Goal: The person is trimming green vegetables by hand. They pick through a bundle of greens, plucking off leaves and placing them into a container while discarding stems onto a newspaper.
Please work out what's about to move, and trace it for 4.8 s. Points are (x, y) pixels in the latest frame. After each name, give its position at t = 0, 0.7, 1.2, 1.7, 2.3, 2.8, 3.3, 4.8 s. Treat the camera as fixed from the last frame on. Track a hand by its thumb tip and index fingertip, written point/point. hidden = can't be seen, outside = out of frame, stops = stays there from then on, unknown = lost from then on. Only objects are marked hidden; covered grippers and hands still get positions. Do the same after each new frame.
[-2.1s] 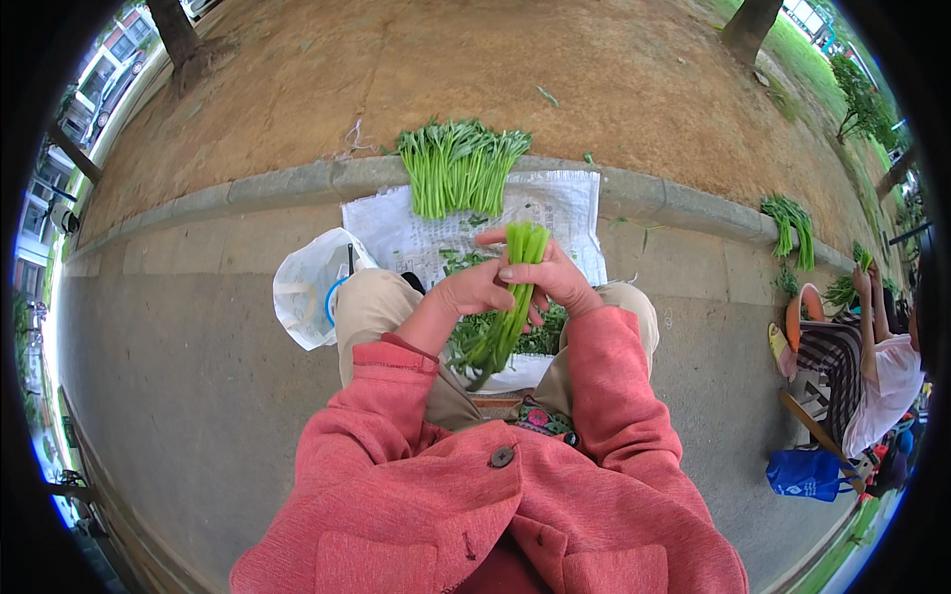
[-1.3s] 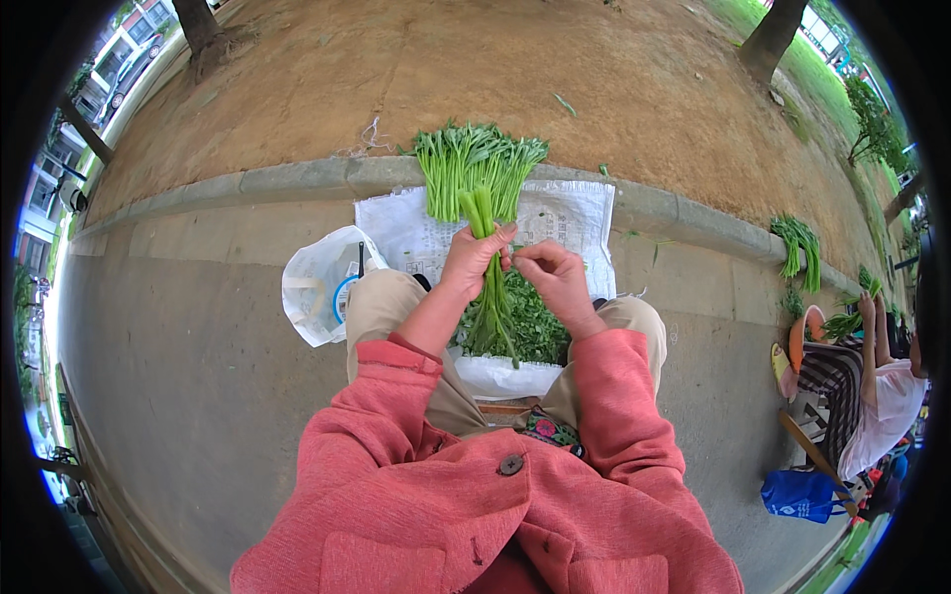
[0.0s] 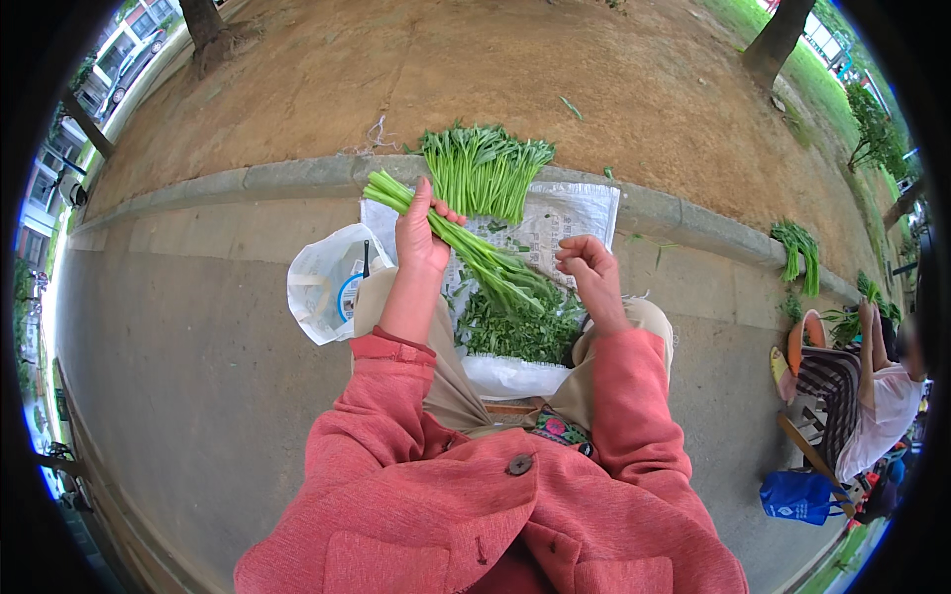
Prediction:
bunch of leafy green stalks: (465, 244) (451, 234) (459, 235) (504, 254) (526, 286) (527, 284) (561, 286) (590, 254)
left hand: (420, 179)/(430, 202) (411, 177)/(419, 193) (423, 178)/(427, 194) (506, 209)/(501, 215) (554, 256)/(544, 249) (543, 233)/(544, 234) (538, 240)/(539, 232) (537, 314)/(534, 320)
right hand: (573, 258)/(566, 250) (536, 295)/(539, 296) (561, 284)/(564, 277) (520, 286)/(539, 226) (526, 291)/(514, 272) (516, 294)/(515, 253) (568, 241)/(558, 240) (625, 204)/(616, 210)

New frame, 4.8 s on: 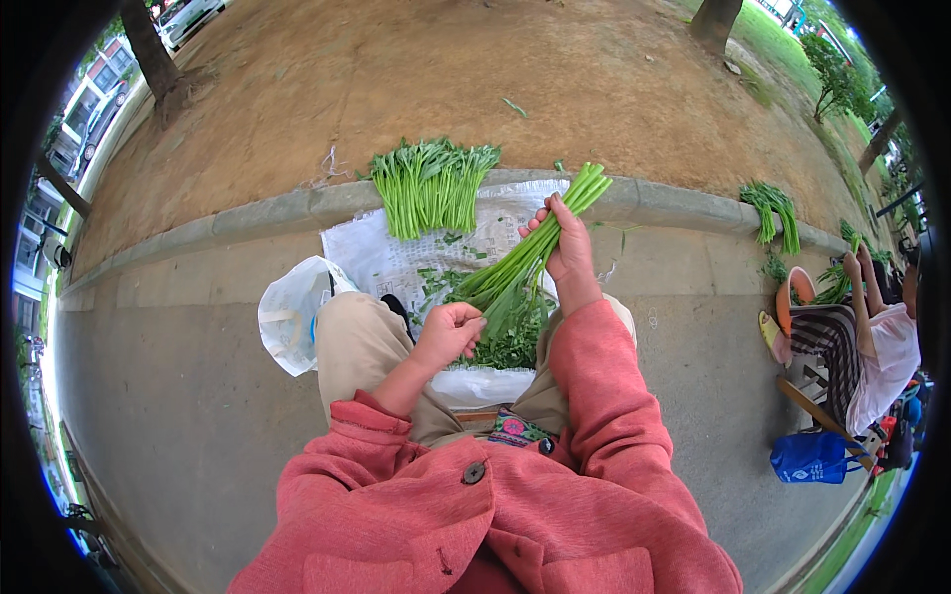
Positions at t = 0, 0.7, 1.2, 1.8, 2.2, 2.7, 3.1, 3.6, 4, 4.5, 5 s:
bunch of leafy green stalks: (529, 252) (535, 250) (522, 254) (528, 250) (514, 254) (523, 253) (474, 297) (446, 290) (409, 265) stops
left hand: (484, 320)/(484, 326) (449, 293)/(446, 290) (481, 306)/(475, 307) (450, 294)/(445, 283) (487, 306)/(478, 304) (459, 291)/(454, 289) (461, 264)/(484, 260) (443, 245)/(457, 245) (378, 220)/(388, 229) (377, 217)/(387, 227) (390, 221)/(393, 230)
right hand: (558, 196)/(550, 203) (579, 197)/(571, 207) (555, 200)/(550, 209) (570, 201)/(562, 209) (537, 204)/(530, 213) (551, 204)/(542, 214) (465, 271)/(455, 272) (460, 266)/(451, 262) (486, 288)/(486, 284) (470, 295)/(472, 292) (486, 285)/(481, 288)

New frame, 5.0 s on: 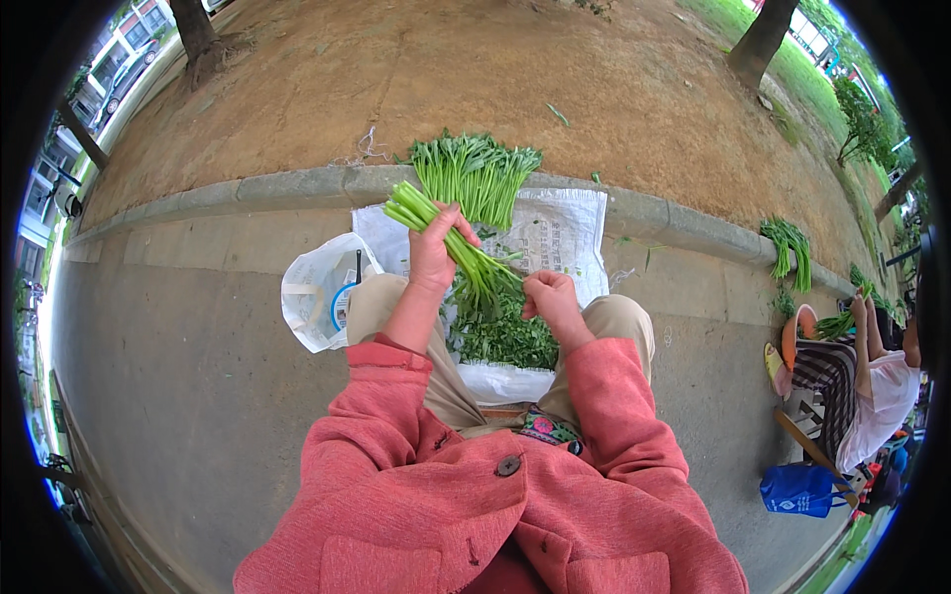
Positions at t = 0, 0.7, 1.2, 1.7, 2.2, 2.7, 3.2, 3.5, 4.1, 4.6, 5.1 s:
bunch of leafy green stalks: (461, 249) (495, 265) (501, 265) (468, 251) (455, 241) (452, 238) (448, 237) (448, 235) (505, 269) (523, 294) (569, 282)
left hand: (451, 206)/(452, 215) (503, 229)/(499, 236) (523, 247)/(509, 245) (444, 196)/(447, 204) (396, 186)/(406, 199) (389, 190)/(399, 203) (391, 189)/(399, 202) (390, 190)/(399, 202) (528, 249)/(525, 238) (544, 267)/(545, 256) (511, 298)/(509, 294)
right hand: (528, 283)/(523, 285) (502, 288)/(516, 285) (506, 288)/(519, 286) (562, 259)/(561, 254) (524, 298)/(527, 289) (524, 288)/(536, 278) (524, 289)/(524, 289) (527, 294)/(524, 292) (511, 295)/(511, 260) (506, 290)/(500, 284) (608, 228)/(602, 235)

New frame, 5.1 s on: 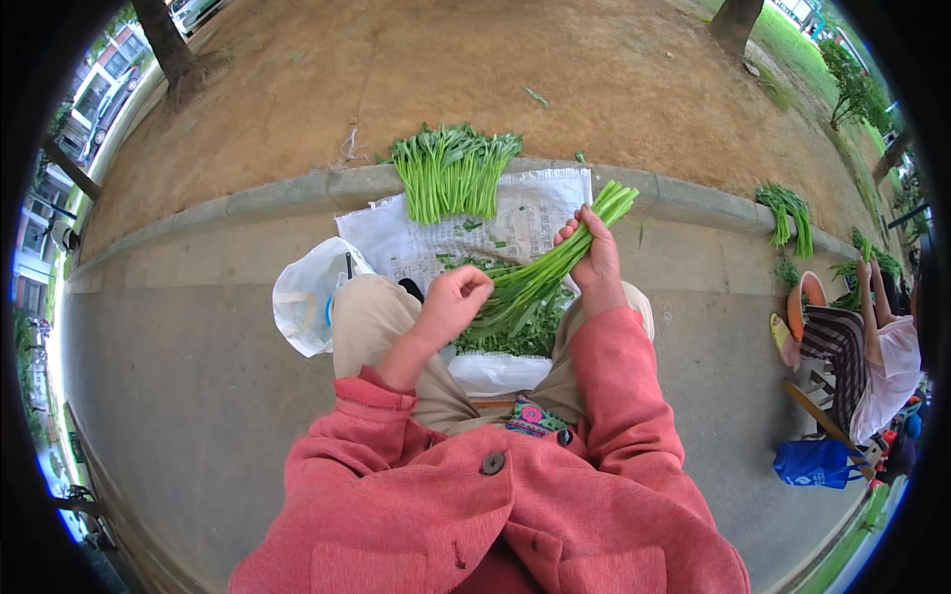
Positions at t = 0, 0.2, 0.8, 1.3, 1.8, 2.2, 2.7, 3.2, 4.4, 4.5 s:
bunch of leafy green stalks: (550, 266) (553, 262) (556, 257) (553, 257) (563, 258) (552, 264) (503, 283) (430, 222) stops
left hand: (490, 288)/(489, 284) (501, 298)/(498, 288) (502, 297)/(501, 292) (467, 272)/(464, 269) (426, 352)/(421, 338) (488, 266)/(483, 252) (517, 257)/(526, 257) (400, 181)/(412, 188) stops
right hand: (586, 206)/(580, 214) (588, 206)/(582, 212) (583, 205)/(576, 213) (600, 206)/(594, 214) (600, 211)/(596, 219) (560, 222)/(553, 230) (490, 283)/(479, 280) (517, 263)/(516, 254) (510, 271)/(508, 261) (509, 272)/(508, 262)

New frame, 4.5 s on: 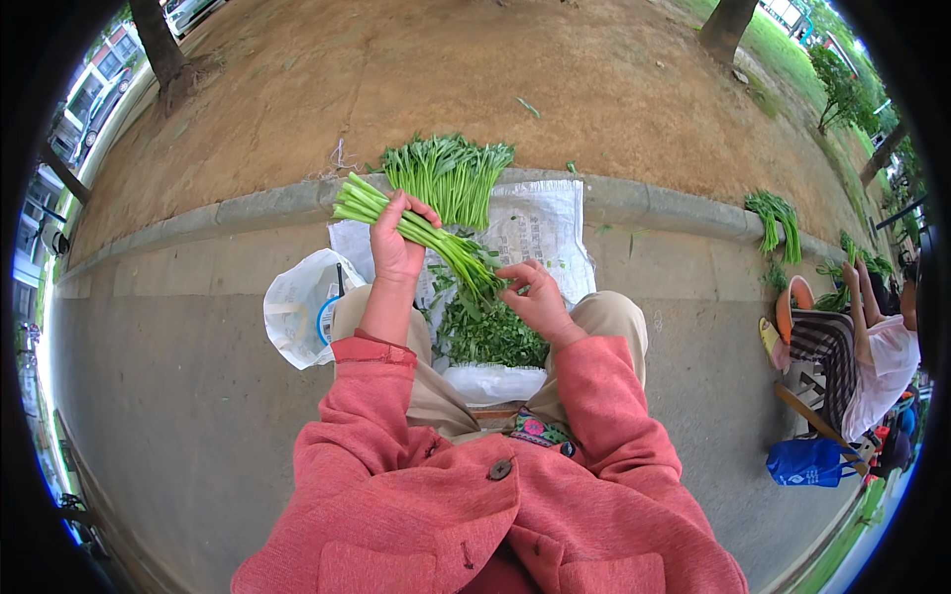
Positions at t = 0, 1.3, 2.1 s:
left hand: (397, 192)/(405, 203) (436, 204)/(437, 211) (416, 201)/(423, 214)

